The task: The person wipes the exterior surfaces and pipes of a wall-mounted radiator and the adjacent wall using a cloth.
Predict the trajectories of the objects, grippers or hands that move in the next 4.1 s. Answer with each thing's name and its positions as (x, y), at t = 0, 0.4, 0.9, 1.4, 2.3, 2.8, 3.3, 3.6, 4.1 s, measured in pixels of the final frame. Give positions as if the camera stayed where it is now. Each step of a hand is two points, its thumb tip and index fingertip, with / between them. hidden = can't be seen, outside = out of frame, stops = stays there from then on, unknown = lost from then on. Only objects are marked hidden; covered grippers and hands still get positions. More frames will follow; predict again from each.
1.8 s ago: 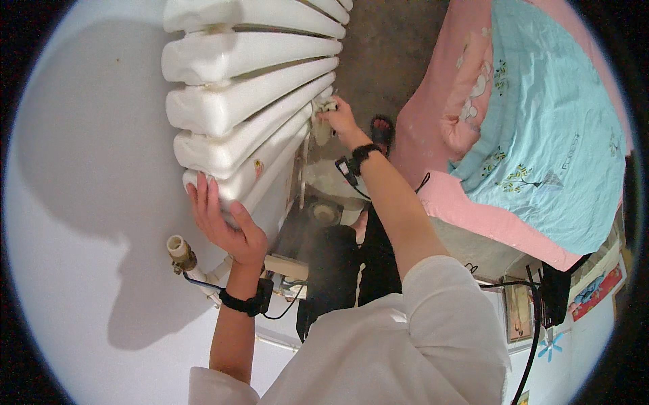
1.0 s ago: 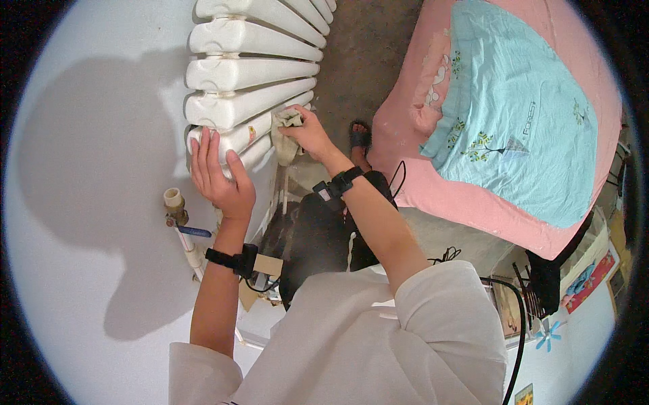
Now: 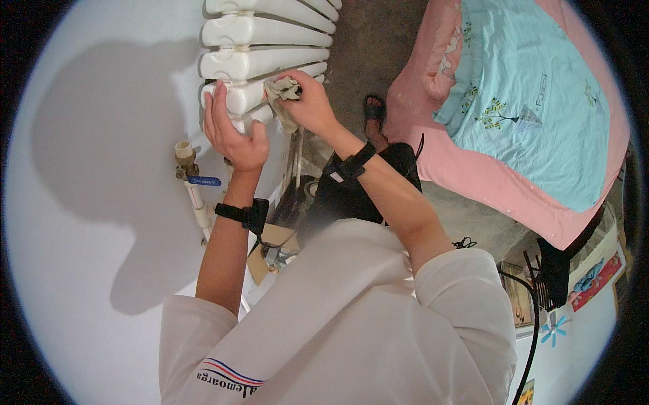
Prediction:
beige cleaning cloth: (283, 99) (264, 119) (275, 106) (267, 114) (301, 92) (297, 96) (317, 84) (305, 97) (324, 82)
left hand: (253, 119)/(226, 85) (251, 120)/(229, 88) (247, 122)/(229, 88) (243, 120)/(229, 89) (246, 123)/(230, 96) (256, 125)/(227, 101) (259, 136)/(226, 112) (251, 141)/(219, 118) (238, 147)/(207, 131)
right hand: (278, 102)/(278, 81) (269, 132)/(256, 114) (280, 117)/(269, 99) (273, 122)/(262, 103) (300, 98)/(298, 85) (298, 101)/(294, 89) (316, 91)/(316, 78) (304, 104)/(303, 88) (322, 88)/(323, 77)

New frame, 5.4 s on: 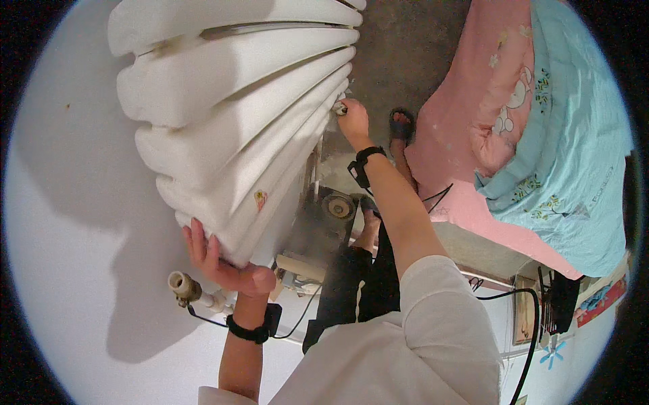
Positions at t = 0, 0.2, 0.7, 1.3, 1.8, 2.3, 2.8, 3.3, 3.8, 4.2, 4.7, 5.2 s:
beige cleaning cloth: (340, 108) (333, 118) (334, 115) (318, 143) (319, 136) (301, 173) (308, 168) (309, 164) (253, 252) (238, 224) (215, 194) (241, 189)
left hand: (263, 273)/(212, 236) (265, 267)/(212, 232) (268, 248)/(217, 222) (254, 228)/(225, 206) (266, 216)/(229, 201) (329, 298)/(330, 300) (315, 311)/(318, 315) (318, 315)/(320, 312) (299, 325)/(300, 332) (299, 319)/(299, 323) (305, 314)/(305, 315) (308, 317)/(308, 319)
right hand: (342, 115)/(340, 104) (333, 123)/(331, 111) (333, 122)/(329, 110) (311, 150)/(311, 134) (320, 143)/(316, 121) (297, 185)/(290, 160) (300, 181)/(301, 135) (303, 180)/(305, 139) (273, 253)/(235, 246) (258, 240)/(227, 238) (240, 199)/(197, 200) (280, 217)/(256, 210)

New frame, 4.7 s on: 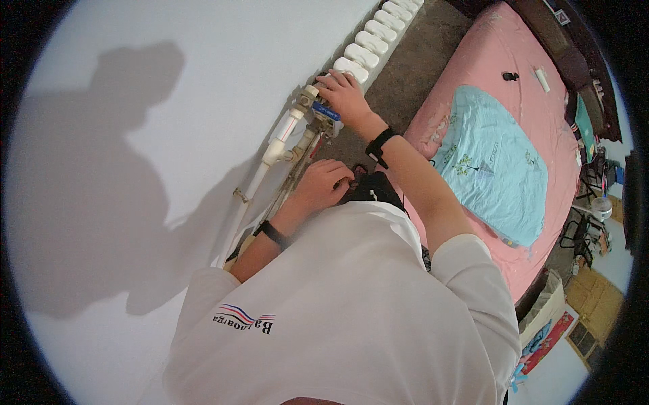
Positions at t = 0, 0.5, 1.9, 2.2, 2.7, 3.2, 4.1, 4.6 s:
beige cleaning cloth: (330, 89) (346, 93) (358, 123) (345, 127) (337, 135) stops
left hand: (345, 182)/(348, 179) (347, 183)/(350, 180) (344, 155)/(341, 123) (343, 157)/(335, 116) (338, 159)/(331, 115) (333, 163)/(321, 118) stops
right hand: (333, 102)/(316, 87) (347, 120)/(333, 114) (361, 132)/(364, 114) (346, 135)/(348, 115) (335, 143)/(340, 125) (334, 143)/(340, 127) (332, 143)/(338, 128) (336, 140)/(339, 132)

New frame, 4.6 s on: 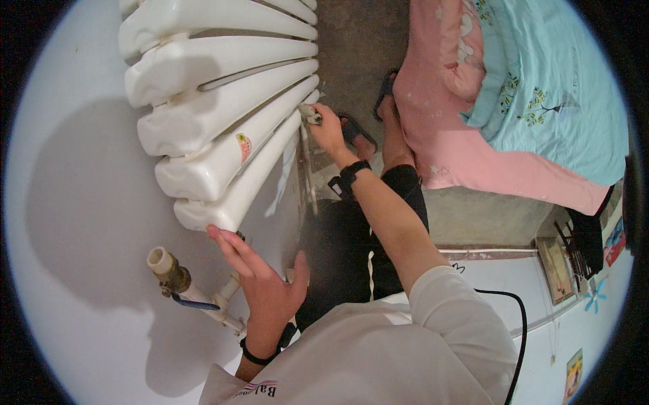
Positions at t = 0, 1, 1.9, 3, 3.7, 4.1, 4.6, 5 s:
beige cleaning cloth: (310, 114) (321, 104) (314, 116) (292, 163) (274, 221) (293, 173) (271, 228) (298, 158)
left hand: (296, 254)/(222, 228) (302, 275)/(210, 258) (300, 262)/(217, 246) (290, 250)/(221, 233) (291, 256)/(222, 232) (287, 257)/(222, 233) (292, 254)/(225, 235) (287, 258)/(224, 234)
right hand: (310, 119)/(308, 106) (322, 112)/(323, 100) (316, 120)/(317, 109) (296, 170)/(287, 146) (276, 233)/(257, 215) (289, 186)/(284, 161) (272, 229)/(261, 203) (298, 159)/(298, 142)

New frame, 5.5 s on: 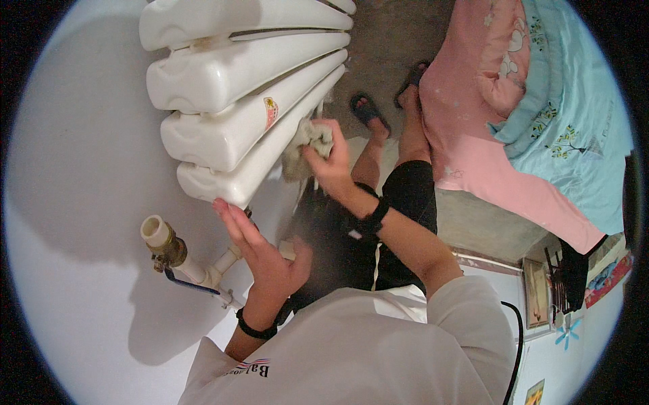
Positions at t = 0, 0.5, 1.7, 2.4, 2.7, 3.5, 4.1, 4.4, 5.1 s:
beige cleaning cloth: (307, 147) (308, 151) (324, 110) (316, 122) (301, 153) (458, 78) hidden hidden hidden
left hand: (293, 236)/(229, 205) (297, 239)/(229, 208) (291, 250)/(210, 221) (294, 236)/(230, 208) (302, 231)/(246, 192) (313, 304)/(313, 299) (287, 347)/(279, 343) (314, 365)/(311, 357) unknown
right hand: (305, 151)/(312, 127) (303, 156)/(309, 130) (318, 100)/(311, 96) (312, 112)/(301, 107) (295, 138)/(282, 132) (462, 67)/(465, 61) unknown

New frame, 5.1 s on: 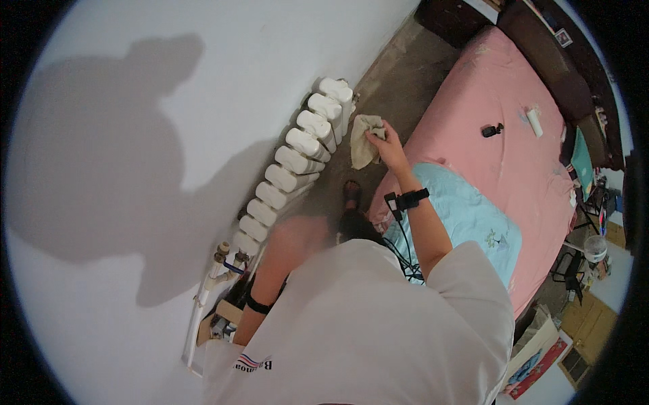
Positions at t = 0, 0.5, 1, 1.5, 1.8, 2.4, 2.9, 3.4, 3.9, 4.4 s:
beige cleaning cloth: (365, 139) (384, 120) (387, 93) (364, 108) (355, 103) (362, 88) (363, 83) (363, 77) (366, 78) (372, 79)
left hand: (321, 231)/(321, 225) (336, 182)/(334, 168) (345, 129)/(341, 120) (334, 133)/(327, 120) (333, 141)/(325, 126) (332, 142)/(324, 126) (356, 126)/(352, 110) (364, 87)/(353, 71) (363, 81)/(350, 73) (381, 92)/(370, 78)
right hand: (365, 133)/(367, 123) (379, 117)/(385, 105) (386, 87)/(387, 84) (365, 112)/(363, 104) (355, 105)/(352, 102) (369, 92)/(356, 88) (367, 83)/(360, 86) (371, 74)/(360, 85) (368, 87)/(369, 78) (378, 79)/(370, 80)

